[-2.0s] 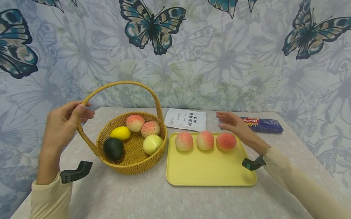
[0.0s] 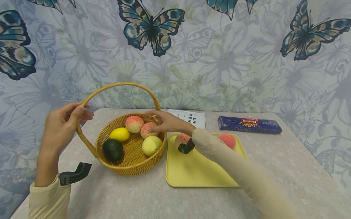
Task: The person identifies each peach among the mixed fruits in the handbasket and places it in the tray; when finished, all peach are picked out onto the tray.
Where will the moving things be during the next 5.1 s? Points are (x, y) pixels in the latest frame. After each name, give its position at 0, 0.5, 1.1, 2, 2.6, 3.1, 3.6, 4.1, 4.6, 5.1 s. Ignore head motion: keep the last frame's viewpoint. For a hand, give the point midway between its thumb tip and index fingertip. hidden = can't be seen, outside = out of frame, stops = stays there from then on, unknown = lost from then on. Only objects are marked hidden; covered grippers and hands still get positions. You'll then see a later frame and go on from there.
right hand: (142, 122) (137, 120) (135, 119) (135, 120) (140, 127) (141, 129) (140, 130) (139, 129) (139, 126) (146, 124)

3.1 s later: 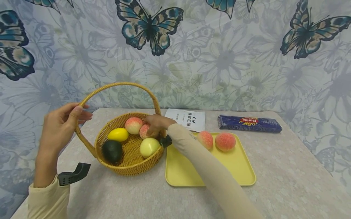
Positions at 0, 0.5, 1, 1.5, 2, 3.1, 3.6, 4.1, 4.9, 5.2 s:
speckled pink peach: (148, 132) (148, 132) (147, 131) (147, 130) (151, 129) (161, 134) (165, 141) (177, 150) (183, 160) (184, 162)
right hand: (141, 130) (140, 131) (138, 129) (139, 126) (145, 125) (155, 129) (161, 136) (171, 145) (179, 156) (180, 158)

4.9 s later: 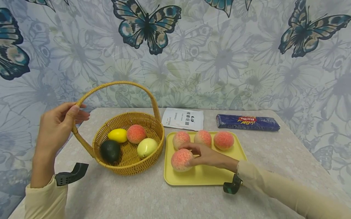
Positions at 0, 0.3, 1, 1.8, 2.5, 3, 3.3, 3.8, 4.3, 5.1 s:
right hand: (178, 156) (179, 158) (180, 159) (180, 161) (178, 156) (172, 150) (165, 147) (159, 145) (151, 142) (142, 139)

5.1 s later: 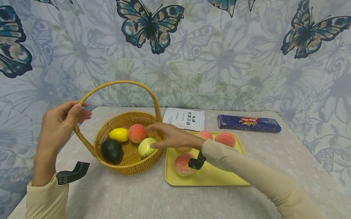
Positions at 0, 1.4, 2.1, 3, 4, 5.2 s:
right hand: (144, 137) (128, 126) (124, 123) (124, 117) (127, 116) (130, 132)

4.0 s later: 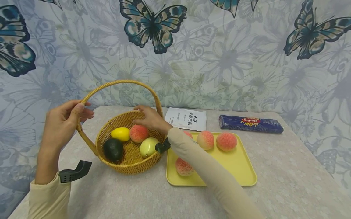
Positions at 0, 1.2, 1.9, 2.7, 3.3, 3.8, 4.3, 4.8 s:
right hand: (129, 115) (131, 131) (133, 133) (127, 133) (127, 132) (131, 128) (134, 128) (140, 129)

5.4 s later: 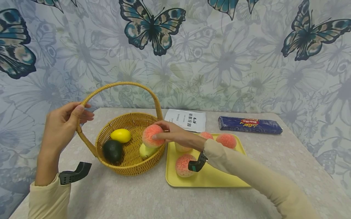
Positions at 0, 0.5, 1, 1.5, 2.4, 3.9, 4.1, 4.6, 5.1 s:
pink and yellow peach: (154, 136) (160, 138) (164, 141) (174, 142) (192, 144) (208, 158) (209, 159) (209, 161) (209, 162)
right hand: (148, 131) (155, 133) (159, 136) (169, 138) (187, 140) (203, 153) (204, 154) (205, 156) (203, 158)

